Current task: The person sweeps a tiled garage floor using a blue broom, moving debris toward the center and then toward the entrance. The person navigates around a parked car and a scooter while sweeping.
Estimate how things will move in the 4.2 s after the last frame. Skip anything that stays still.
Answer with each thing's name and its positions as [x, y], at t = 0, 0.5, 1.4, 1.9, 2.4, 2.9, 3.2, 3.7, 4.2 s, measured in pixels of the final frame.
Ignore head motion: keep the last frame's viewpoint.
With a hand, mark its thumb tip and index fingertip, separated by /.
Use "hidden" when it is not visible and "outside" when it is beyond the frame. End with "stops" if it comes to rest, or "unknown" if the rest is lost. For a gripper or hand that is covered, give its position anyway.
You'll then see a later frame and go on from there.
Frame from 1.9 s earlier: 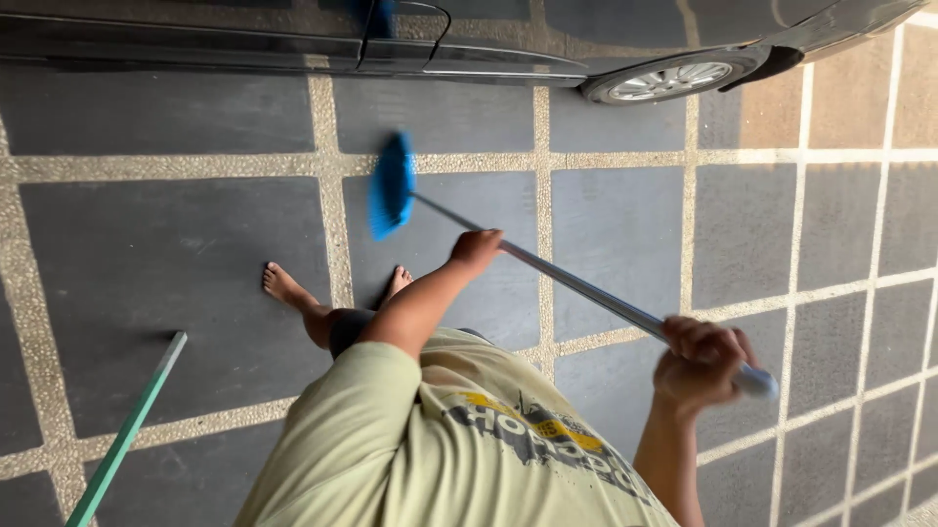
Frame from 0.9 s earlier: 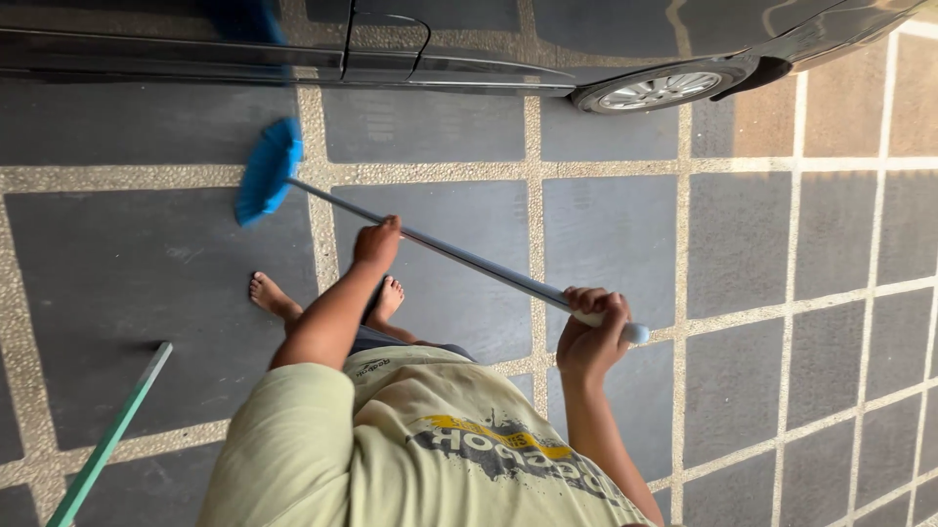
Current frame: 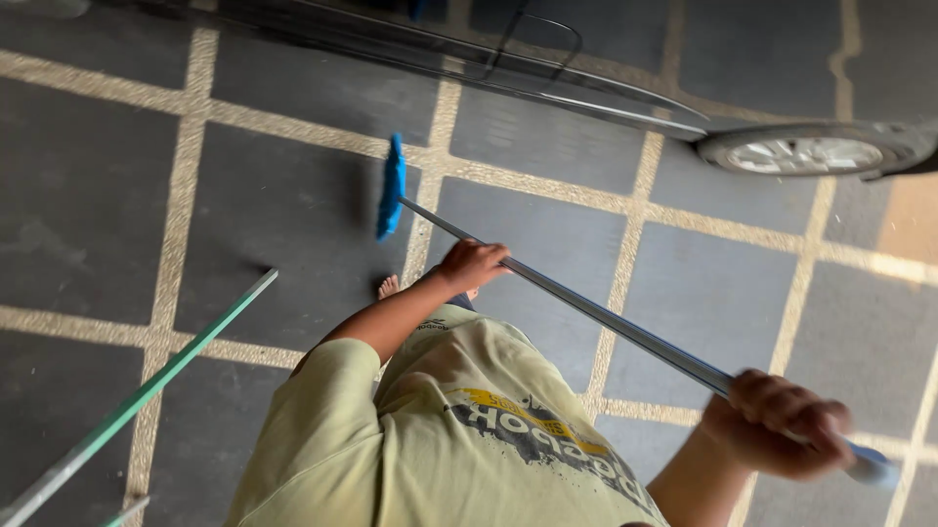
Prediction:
blue broom with long handle: [525, 271] [446, 254] [269, 244] [255, 251] [446, 284] [432, 245] [304, 163] [332, 149] [416, 214]
left hand: [509, 272]/[503, 256] [462, 248]/[450, 237] [307, 236]/[299, 225] [290, 241]/[259, 217] [480, 280]/[475, 260] [441, 236]/[437, 223] [324, 168]/[317, 151] [373, 176]/[367, 170] [441, 232]/[443, 219]
right hand: [833, 422]/[793, 428] [589, 346]/[581, 363] [444, 359]/[445, 383] [358, 268]/[357, 289] [664, 453]/[638, 488] [737, 409]/[691, 426] [527, 204]/[512, 237] [415, 170]/[401, 202] [641, 365]/[594, 404]

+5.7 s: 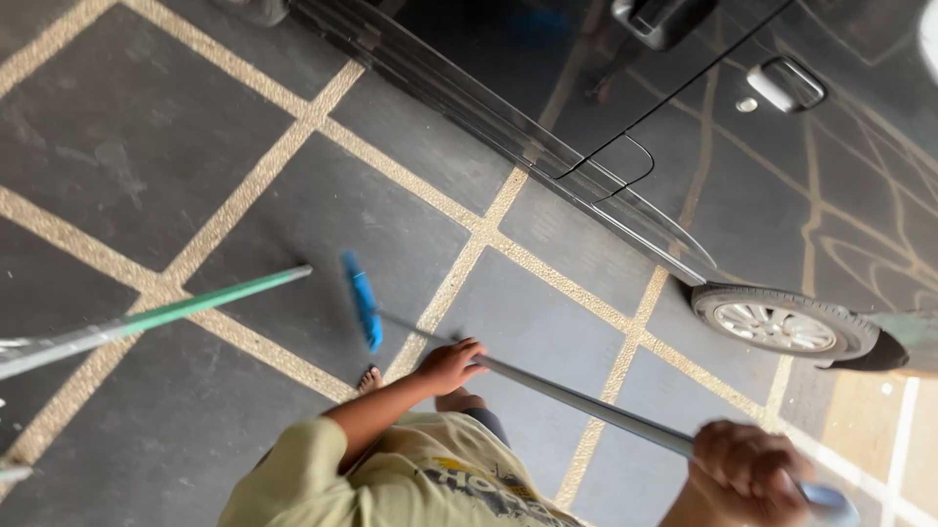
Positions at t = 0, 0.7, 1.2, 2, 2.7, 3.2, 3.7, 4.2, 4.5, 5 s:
blue broom with long handle: [498, 367] [495, 395] [652, 434] outside [752, 518] [744, 513] [639, 500] outside [802, 465] [688, 311]
left hand: [484, 370]/[480, 353] [466, 384]/[457, 375] [602, 411]/[597, 400] [520, 506]/[509, 492] [689, 472]/[687, 458] [669, 475]/[666, 459] [577, 468]/[573, 464] [762, 505]/[762, 495] [735, 442]/[740, 432] [630, 299]/[627, 295]
right hand: [774, 473]/[761, 487] [643, 414]/[644, 441] outside outside outside outside outside outside outside [872, 395]/[862, 404]

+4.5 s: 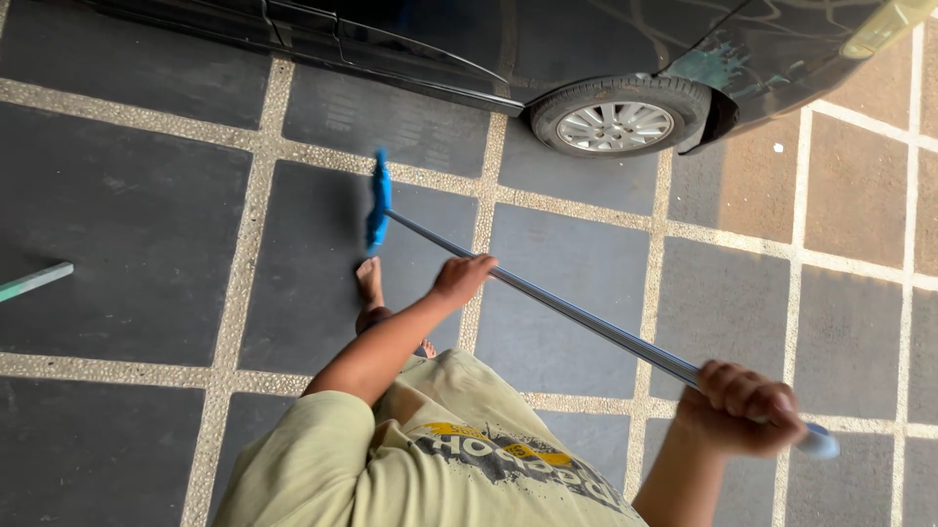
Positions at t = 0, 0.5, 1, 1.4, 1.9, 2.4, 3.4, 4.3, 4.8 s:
blue broom with long handle: [509, 278] [354, 146] [506, 178] [557, 185] [550, 152] [732, 211] [526, 221] [303, 226] [245, 276]
left hand: [490, 275]/[491, 262] [343, 160]/[342, 155] [504, 208]/[506, 206] [535, 221]/[541, 207] [512, 176]/[506, 161] [685, 237]/[685, 224] [517, 237]/[509, 228] [334, 225]/[321, 214] [285, 284]/[270, 279]
right hand: [782, 400]/[754, 421] [520, 164]/[509, 181] [611, 206]/[587, 226] [797, 290]/[758, 322] [748, 201]/[736, 218] outside [767, 214]/[740, 237] [507, 219]/[529, 209] [242, 163]/[269, 149]

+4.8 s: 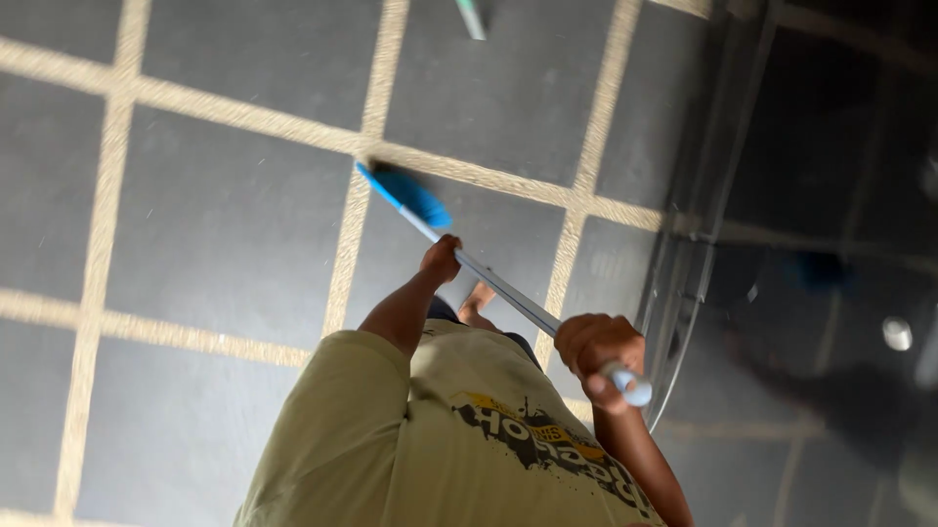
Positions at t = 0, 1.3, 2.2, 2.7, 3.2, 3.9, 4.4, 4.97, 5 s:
blue broom with long handle: [472, 265] [357, 120] outside outside outside outside outside outside outside
left hand: [456, 257]/[461, 244] [400, 149]/[392, 130] outside outside [41, 39]/[31, 35] outside outside outside outside
right hand: [590, 377]/[599, 383] [346, 55]/[378, 79] outside outside outside outside outside outside outside

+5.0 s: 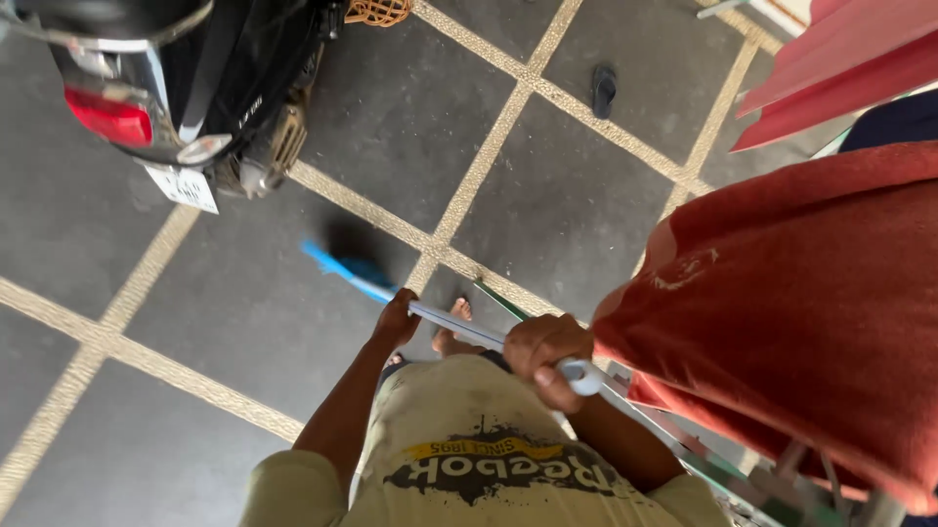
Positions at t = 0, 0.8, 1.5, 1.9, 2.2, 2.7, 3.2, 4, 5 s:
blue broom with long handle: [429, 313] [504, 39] outside outside outside outside outside outside outside
left hand: [420, 309]/[418, 293] [494, 103]/[502, 91] [472, 22]/[475, 13] outside outside outside outside outside outside
right hand: [538, 369]/[542, 380] [519, 3]/[532, 24] outside outside outside outside outside outside outside

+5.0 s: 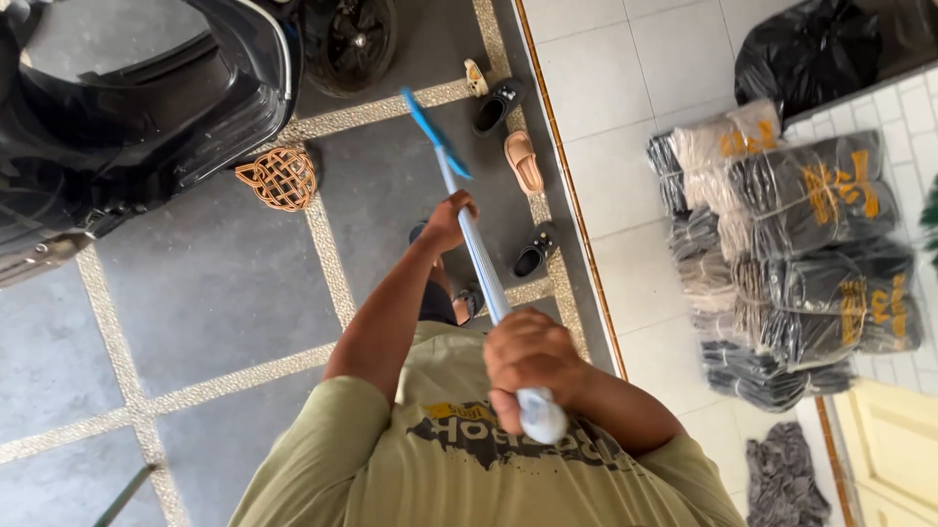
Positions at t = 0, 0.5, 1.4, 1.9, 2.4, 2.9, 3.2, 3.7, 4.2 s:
blue broom with long handle: [471, 234] [399, 246] [348, 152] [442, 145] [494, 133] [432, 214] [444, 191] [433, 108] [436, 93]
left hand: [475, 214]/[472, 210] [404, 240]/[402, 234] [351, 180]/[345, 181] [425, 177]/[420, 176] [484, 151]/[485, 150] [405, 234]/[405, 235] [414, 213]/[414, 213] [407, 142]/[405, 143] [413, 136]/[419, 134]
right hand: [494, 385]/[512, 392] [440, 316]/[451, 325] [399, 125]/[404, 149] [536, 119]/[531, 146] [525, 199]/[541, 204] [528, 188]/[541, 203] [533, 167]/[545, 179] [510, 70]/[517, 92] [515, 40]/[521, 76]

